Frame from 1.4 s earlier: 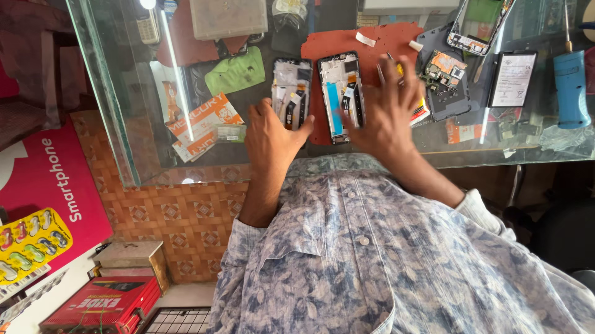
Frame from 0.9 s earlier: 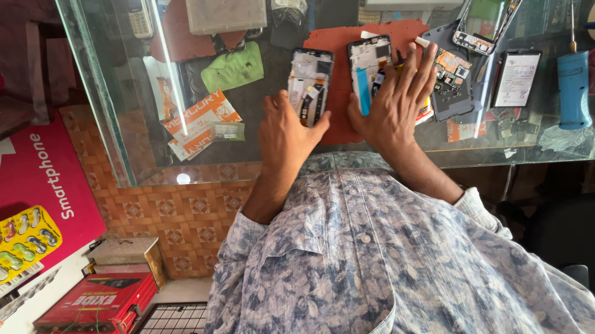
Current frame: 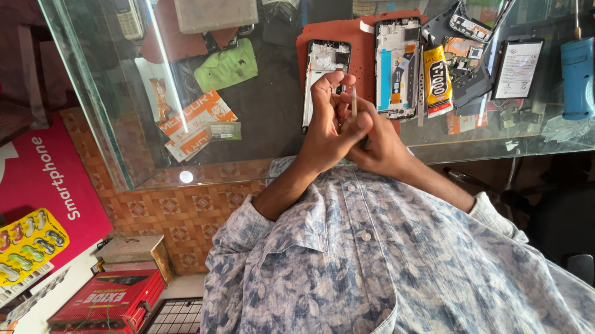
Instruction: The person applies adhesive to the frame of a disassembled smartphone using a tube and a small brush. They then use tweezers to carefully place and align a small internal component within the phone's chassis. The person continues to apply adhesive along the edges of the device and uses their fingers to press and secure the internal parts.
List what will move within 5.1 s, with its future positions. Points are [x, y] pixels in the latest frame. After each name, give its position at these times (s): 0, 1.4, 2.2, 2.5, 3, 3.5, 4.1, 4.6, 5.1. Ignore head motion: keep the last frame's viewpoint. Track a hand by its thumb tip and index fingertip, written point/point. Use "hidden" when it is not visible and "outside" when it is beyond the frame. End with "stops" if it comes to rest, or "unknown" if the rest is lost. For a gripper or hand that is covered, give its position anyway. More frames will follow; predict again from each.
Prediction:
phone display frame with white backing: [324, 74] [332, 79] [333, 80] [334, 79] [333, 79] [333, 79] [355, 113] [359, 116] [361, 116]
grimy bottle with nozzle: [351, 119] [395, 125] [391, 128] [394, 120] [395, 112] [394, 124] [442, 119] [435, 122] [431, 127]
left hand: [365, 122]/[342, 70] [326, 108]/[323, 73] [326, 106]/[323, 75] [326, 109]/[322, 73] [325, 111]/[321, 74] [325, 107]/[321, 74] [335, 133]/[344, 110] [339, 137]/[351, 115] [340, 135]/[351, 112]
right hand: [343, 143]/[349, 95] [386, 136]/[397, 104] [381, 137]/[395, 110] [384, 128]/[399, 104] [382, 120]/[403, 93] [381, 133]/[398, 106] [428, 130]/[454, 98] [419, 129]/[447, 100] [415, 135]/[444, 107]

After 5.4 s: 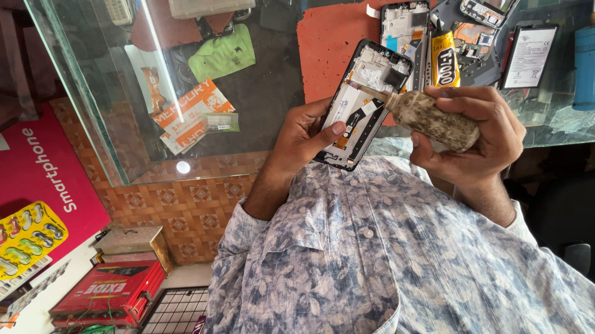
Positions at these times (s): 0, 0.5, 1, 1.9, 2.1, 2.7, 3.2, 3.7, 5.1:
phone display frame with white backing: [363, 105] [325, 113] [330, 114] [356, 119] [361, 122] [379, 157] [401, 179] [401, 187] [401, 189]
yellow T-7000 glue tube: [444, 60] [444, 60] [444, 60] [462, 48] [455, 45] [463, 60] stops
perforated metal tweezers: [428, 63] [428, 63] [428, 63] [436, 63] [455, 68] [499, 101] [547, 137] [505, 175] [482, 177]
left hand: [340, 127]/[351, 100] [307, 131]/[311, 96] [304, 135]/[318, 92] [320, 144]/[346, 96] [308, 140]/[349, 98] [330, 160]/[380, 125] [362, 200]/[388, 151] [372, 209]/[396, 165] [369, 211]/[397, 162]

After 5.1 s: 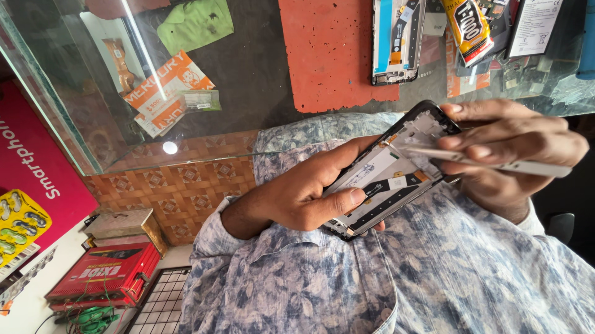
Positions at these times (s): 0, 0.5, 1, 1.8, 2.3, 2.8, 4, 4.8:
phone display frame with white backing: [394, 170] [397, 171] [394, 168] [388, 159] [390, 152] [385, 129] [386, 124] [350, 83]
perforated metal tweezers: [488, 161] [510, 176] [506, 168] [477, 146] [487, 145] [447, 149] [444, 140] [460, 138]
left hand: [360, 195]/[390, 141] [361, 197]/[392, 146] [360, 194]/[385, 146] [359, 181]/[384, 127] [358, 178]/[381, 125] [359, 161]/[374, 106] [359, 156]/[371, 97] [332, 114]/[336, 34]
right hand: [452, 162]/[473, 148] [470, 173]/[498, 159] [456, 166]/[477, 155] [447, 147]/[465, 138] [444, 144]/[458, 134] [410, 139]/[436, 132] [415, 132]/[437, 122] [427, 124]/[439, 117]

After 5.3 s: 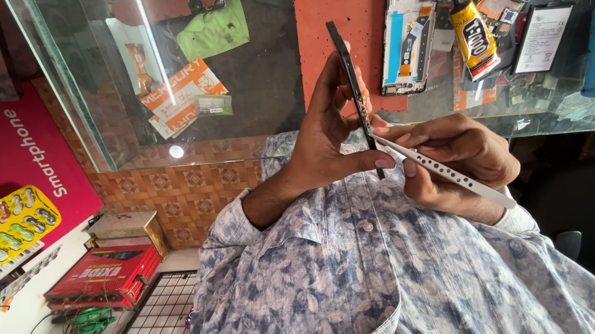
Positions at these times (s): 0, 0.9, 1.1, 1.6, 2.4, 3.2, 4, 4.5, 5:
phone display frame with white backing: [356, 97] [341, 98] [339, 99] [336, 102] [341, 108] [335, 108] [338, 107] [371, 135] [336, 72]
perforated metal tweezers: [444, 172] [425, 168] [418, 165] [414, 163] [434, 176] [428, 178] [442, 173] [493, 129] [431, 103]
left hand: [385, 161]/[336, 59] [384, 158]/[329, 66] [384, 157]/[328, 69] [382, 157]/[331, 80] [386, 166]/[329, 76] [387, 170]/[326, 80] [390, 168]/[332, 80] [351, 165]/[387, 122] [335, 107]/[335, 82]
right hand: [406, 154]/[428, 147] [397, 156]/[420, 155] [391, 151]/[413, 149] [390, 149]/[413, 149] [404, 163]/[432, 163] [398, 167]/[423, 161] [419, 164]/[446, 153] [478, 105]/[505, 91] [424, 79]/[437, 88]

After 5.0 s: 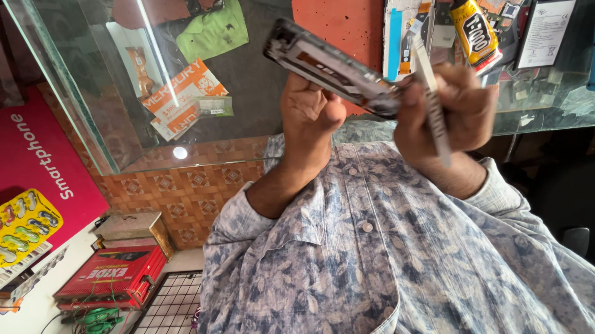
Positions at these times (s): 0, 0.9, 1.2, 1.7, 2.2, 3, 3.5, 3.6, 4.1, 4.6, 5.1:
phone display frame with white backing: [335, 71] [315, 82] [315, 82] [314, 82] [320, 82] [321, 76] [322, 76] [321, 76] [322, 75] [305, 41] [271, 29]
perforated metal tweezers: [431, 100] [438, 168] [440, 169] [429, 167] [422, 159] [415, 146] [419, 144] [418, 144] [413, 140] [426, 75] [346, 46]
small button flex cable: hidden hidden hidden hidden hidden hidden hidden hidden [365, 114] [345, 99] [327, 85]
left hand: [334, 106]/[335, 81] [329, 80]/[313, 64] [330, 79]/[315, 63] [332, 78]/[318, 65] [332, 78]/[324, 67] [334, 72]/[333, 66] [340, 73]/[334, 65] [341, 73]/[334, 66] [341, 70]/[334, 64] [283, 25]/[300, 32] [252, 43]/[255, 25]
right hand: [424, 77]/[438, 86] [403, 148]/[424, 155] [403, 150]/[425, 157] [401, 152]/[422, 153] [401, 151]/[413, 147] [390, 134]/[401, 130] [394, 130]/[406, 127] [392, 129]/[403, 125] [386, 121]/[398, 123] [404, 51]/[409, 47] [354, 47]/[338, 28]

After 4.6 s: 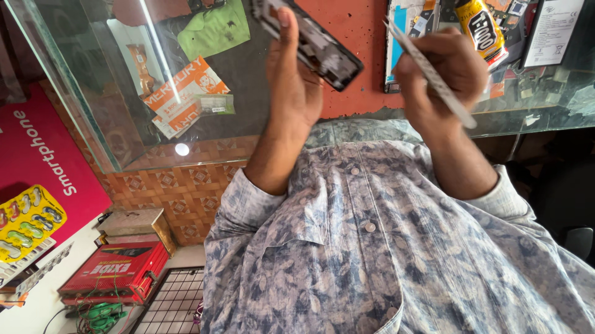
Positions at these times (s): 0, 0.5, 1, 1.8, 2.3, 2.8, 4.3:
phone display frame with white backing: [307, 39] [272, 26] [278, 35] [235, 57] stops
perforated metal tweezers: [430, 74] [349, 44] stops
small button flex cable: [348, 98] [330, 83] [314, 71] [361, 81] [366, 91] [379, 89] hidden
left hand: [285, 22]/[303, 30] [253, 40]/[257, 22] [266, 48]/[263, 29] [258, 65]/[242, 55] [363, 94]/[360, 91] [369, 89]/[369, 90] [326, 64]/[313, 46]
right hand: [408, 49]/[413, 45] [357, 45]/[341, 26] [325, 78]/[327, 72] [365, 78]/[366, 83] [371, 93]/[375, 89] [399, 93]/[391, 88] [375, 72]/[437, 21]

